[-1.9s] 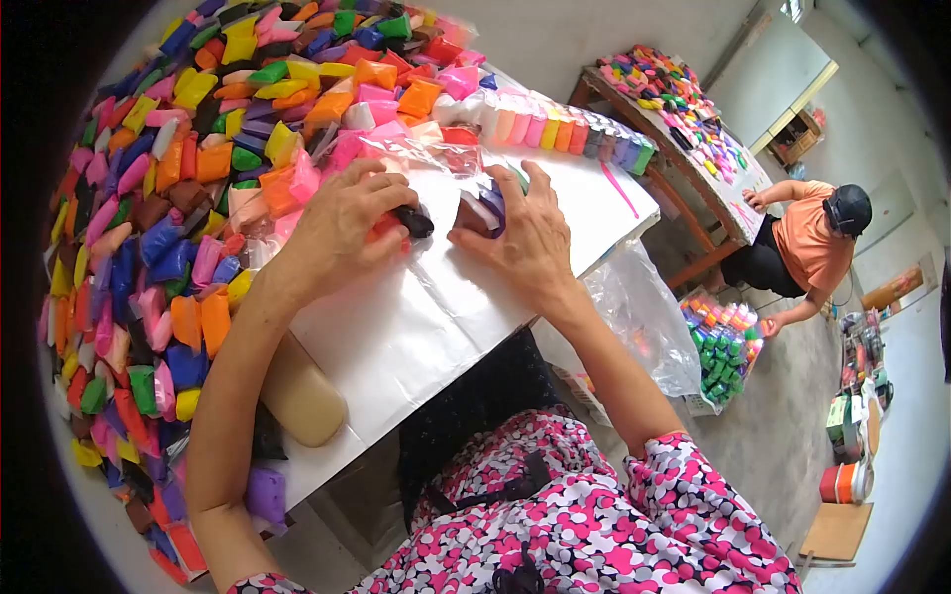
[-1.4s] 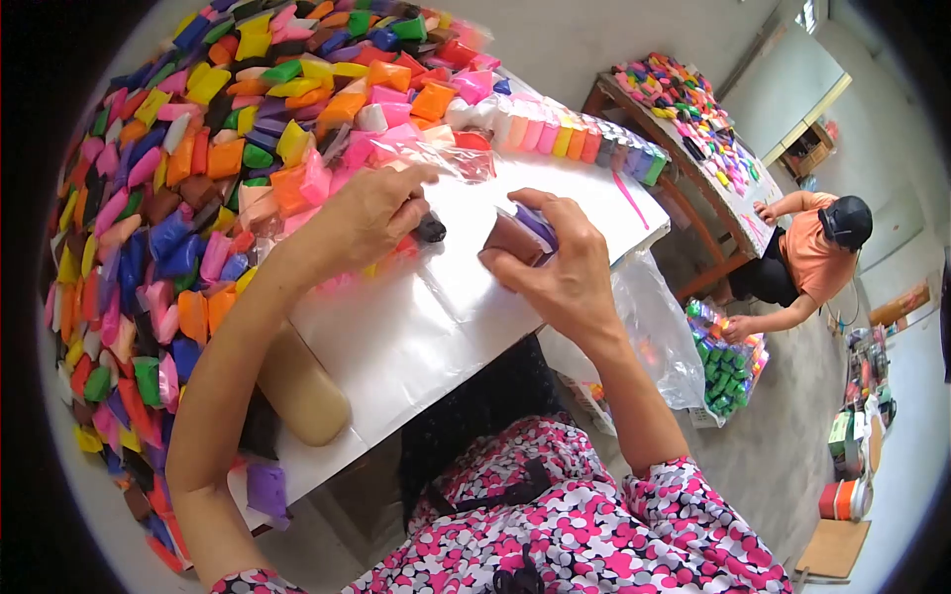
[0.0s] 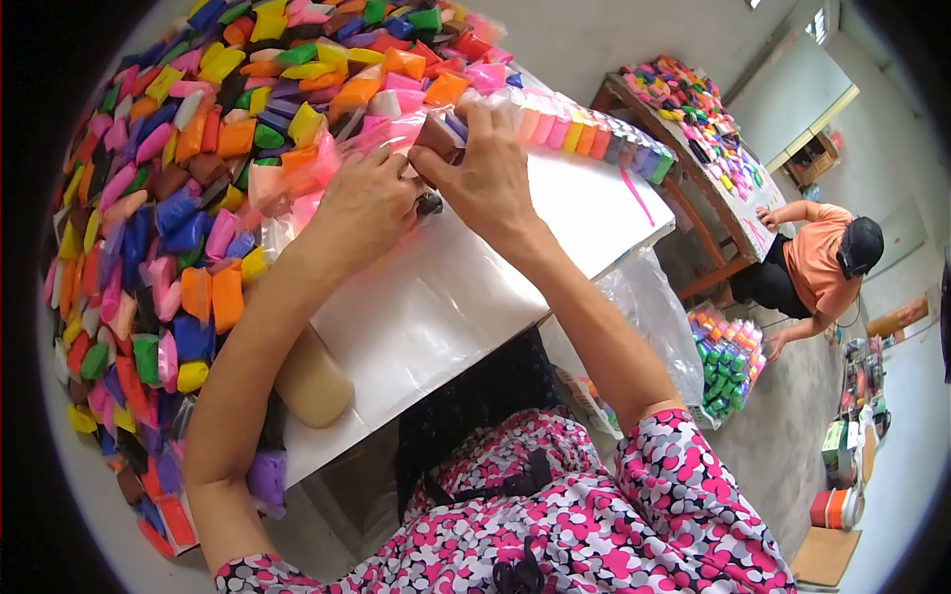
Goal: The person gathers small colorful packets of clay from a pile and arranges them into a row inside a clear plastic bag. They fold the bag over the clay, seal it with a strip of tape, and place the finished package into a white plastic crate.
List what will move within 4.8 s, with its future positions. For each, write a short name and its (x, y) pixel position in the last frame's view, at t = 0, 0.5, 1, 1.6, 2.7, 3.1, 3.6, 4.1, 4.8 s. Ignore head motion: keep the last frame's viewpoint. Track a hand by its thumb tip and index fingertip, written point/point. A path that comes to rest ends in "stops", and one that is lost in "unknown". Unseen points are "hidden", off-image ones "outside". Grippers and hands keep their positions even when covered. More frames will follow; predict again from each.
clear plastic bag with a row of clay packets: (383, 220) (382, 218) (394, 222) (399, 223) (402, 219) (401, 227) (403, 232) (401, 232) (407, 245)
bunch of brown, purple, blue and green clay packets: (446, 135) (445, 159) (449, 171) (452, 171) (469, 175) (476, 177) (482, 191) (479, 198) (489, 223)
left hand: (400, 208)/(418, 184) (399, 209)/(422, 185) (412, 196)/(447, 133) (410, 185)/(444, 140) (474, 197)/(483, 149) (483, 186)/(481, 152) (485, 199)/(489, 171) (483, 206)/(493, 186) (498, 233)/(506, 210)
right hand: (418, 155)/(461, 118) (430, 179)/(464, 141) (441, 209)/(457, 149) (443, 201)/(478, 135) (508, 191)/(507, 158) (496, 168)/(504, 177) (516, 160)/(507, 174) (525, 155)/(518, 173) (548, 164)/(539, 180)

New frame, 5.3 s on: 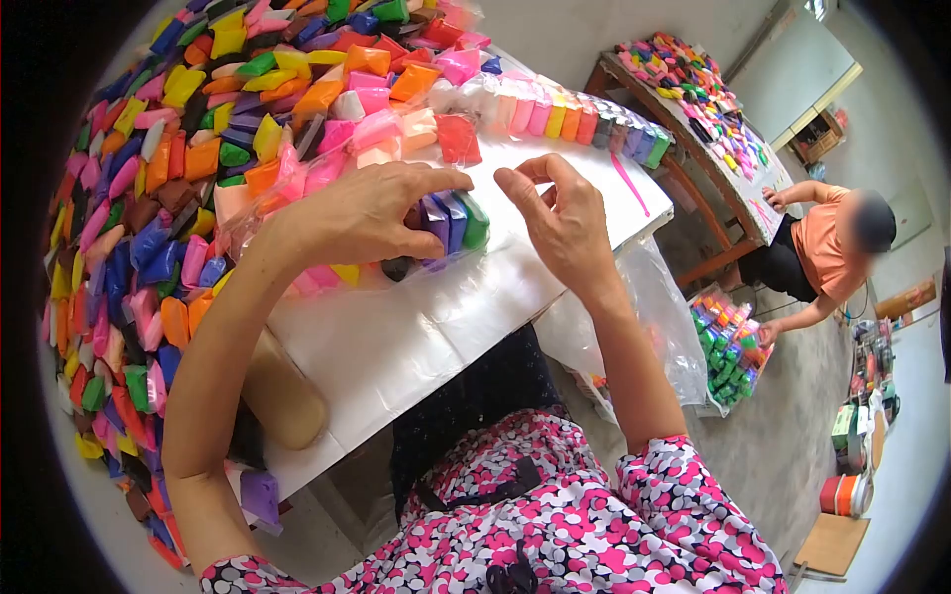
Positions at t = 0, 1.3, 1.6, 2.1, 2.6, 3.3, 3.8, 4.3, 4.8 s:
clear plastic bag with a row of clay packets: (369, 261) (377, 237) (377, 242) (371, 249) (369, 252) (391, 261) (389, 269) (389, 269) (399, 282)
bunch of brown, purple, blue and green clay packets: (446, 226) (434, 216) (436, 217) (428, 222) hidden hidden (468, 275) hidden hidden
left hand: (431, 245)/(455, 189) (392, 268)/(392, 170) (395, 264)/(395, 185) (375, 289)/(371, 171) (350, 310)/(360, 183) (350, 296)/(363, 241) (362, 312)/(367, 187) (344, 308)/(340, 238) (342, 327)/(353, 252)
right hand: (500, 173)/(520, 181) (423, 231)/(404, 165) (428, 246)/(410, 185) (410, 271)/(387, 180) (386, 278)/(380, 216) (408, 292)/(398, 241) (373, 305)/(358, 226) (386, 300)/(370, 245) (400, 305)/(380, 249)

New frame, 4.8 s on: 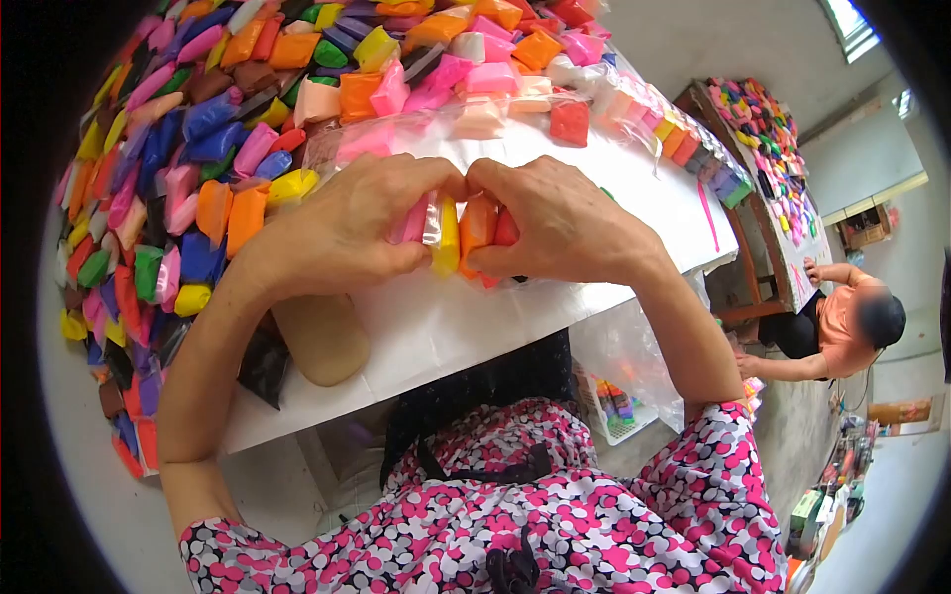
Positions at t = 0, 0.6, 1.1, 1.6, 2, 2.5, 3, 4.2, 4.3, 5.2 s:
clear plastic bag with a row of clay packets: (493, 235) (468, 230) (464, 230) (491, 239) (498, 244) (497, 197) (518, 179) (552, 235) stops
bunch of brown, purple, blue and green clay packets: hidden (582, 217) (584, 220) (578, 226) (574, 229) (578, 216) (586, 198) hidden hidden (614, 227)
left hand: (418, 262)/(455, 188) (381, 253)/(423, 152) (366, 261)/(422, 149) (379, 268)/(447, 156) (431, 277)/(481, 195) (451, 209)/(456, 169) (485, 226)/(533, 129) (537, 279)/(535, 205) (541, 279)/(539, 198) (564, 264)/(586, 178)
right hand: (488, 258)/(479, 194) (436, 257)/(428, 179) (428, 270)/(425, 187) (484, 263)/(476, 149) (591, 278)/(588, 244) (580, 202)/(588, 195) (595, 180)/(600, 183) (578, 275)/(570, 209) (580, 273)/(570, 210) (657, 186)/(659, 207)

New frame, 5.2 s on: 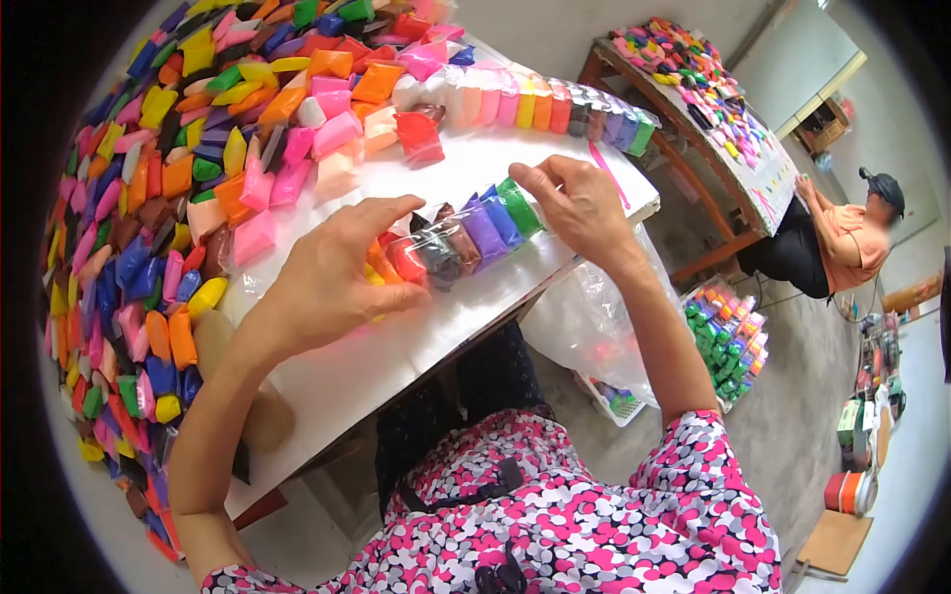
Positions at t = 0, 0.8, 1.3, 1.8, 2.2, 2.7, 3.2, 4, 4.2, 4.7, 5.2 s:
clear plastic bag with a row of clay packets: (407, 260) (428, 265) (413, 241) (410, 256) (403, 260) (385, 272) (368, 288) (387, 280) (409, 258) (415, 262) (420, 260)
bunch of brown, purple, blue and green clay packets: (487, 229) (491, 214) (499, 207) (506, 199) (500, 201) (483, 212) (484, 213) (484, 213) (490, 209) (504, 201) (474, 233)
left hand: (418, 292)/(416, 199) (461, 251)/(456, 204) (383, 309)/(366, 227) (371, 331)/(339, 245) (337, 353)/(305, 241) (314, 383)/(286, 270) (280, 378)/(248, 278) (320, 371)/(277, 258) (348, 372)/(317, 258) (377, 325)/(356, 251) (386, 341)/(346, 227)
right hand: (511, 171)/(534, 188) (460, 256)/(460, 165) (449, 268)/(439, 184) (427, 291)/(390, 225) (413, 297)/(371, 234) (380, 321)/(331, 246) (333, 344)/(289, 283) (381, 347)/(301, 248) (444, 302)/(381, 204) (425, 307)/(387, 242) (475, 291)/(411, 182)

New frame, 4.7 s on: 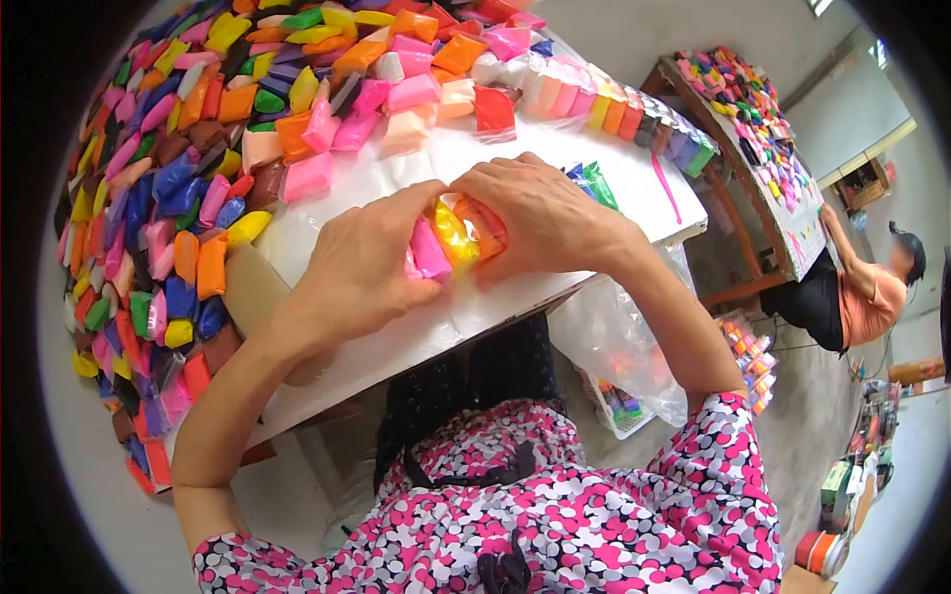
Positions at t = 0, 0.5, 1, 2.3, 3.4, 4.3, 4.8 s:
clear plastic bag with a row of clay packets: (487, 226) (501, 222) (516, 218) (518, 224) (487, 234) (459, 212) (454, 213)
bunch of brown, purple, blue and green clay packets: (585, 186) (559, 207) (581, 201) (567, 205) (548, 191) (539, 196) (529, 203)
left hand: (436, 280)/(431, 203) (446, 297)/(427, 175) (457, 290)/(459, 158) (513, 257)/(537, 169) (519, 234)/(508, 193) (418, 213)/(411, 194) (445, 220)/(442, 148)
right hand: (485, 274)/(461, 201) (543, 266)/(505, 146) (594, 238)/(622, 124) (565, 256)/(581, 153) (532, 223)/(524, 179) (510, 173)/(514, 172) (498, 170)/(511, 167)

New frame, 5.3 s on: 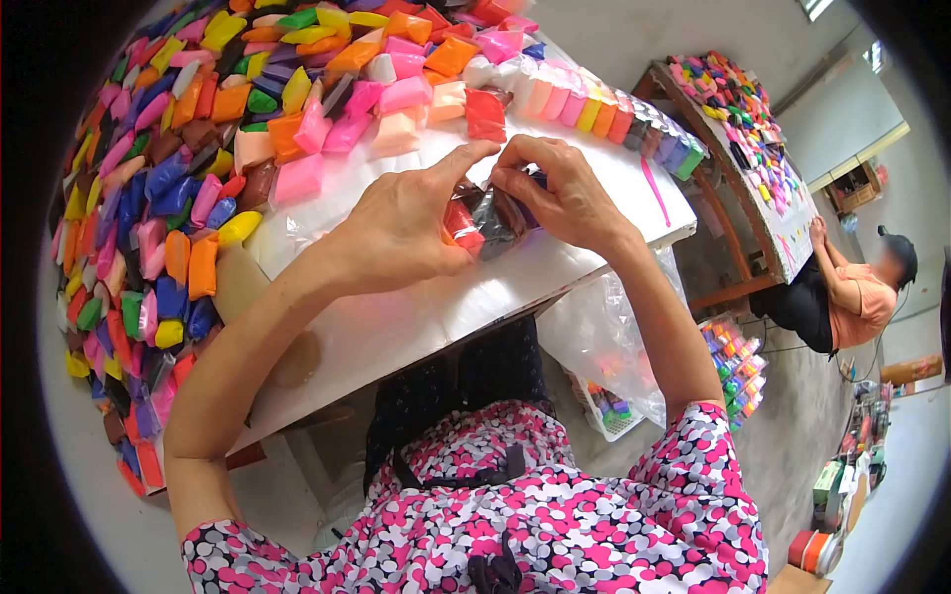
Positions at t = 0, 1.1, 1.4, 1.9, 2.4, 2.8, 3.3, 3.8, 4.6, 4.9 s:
clear plastic bag with a row of clay packets: (461, 229) (462, 229) (451, 230) (444, 228) (444, 228) (438, 227) (448, 231) (438, 227) (443, 229) (449, 224)
bunch of brown, purple, blue and green clay packets: (522, 200) (541, 204) (538, 206) (537, 202) (537, 202) (524, 201) (527, 203) (513, 200) (516, 208) (527, 208)
tan glasses case: (264, 318) (264, 318) (264, 318) (243, 315) (233, 327) (230, 316) stops
left hand: (459, 251)/(495, 148) (385, 219)/(364, 121) (300, 215)/(275, 231) (273, 372)/(266, 307) (264, 293)/(222, 233) (324, 266)/(281, 234) (452, 275)/(439, 184) (438, 262)/(422, 194) (488, 245)/(476, 195) (492, 244)/(500, 168)
right hand: (497, 174)/(504, 173) (562, 146)/(586, 128) (543, 146)/(557, 158) (582, 151)/(570, 156) (590, 142)/(566, 148) (546, 149)/(538, 146) (569, 157)/(576, 133) (496, 241)/(495, 161) (511, 251)/(496, 168) (530, 249)/(536, 129)

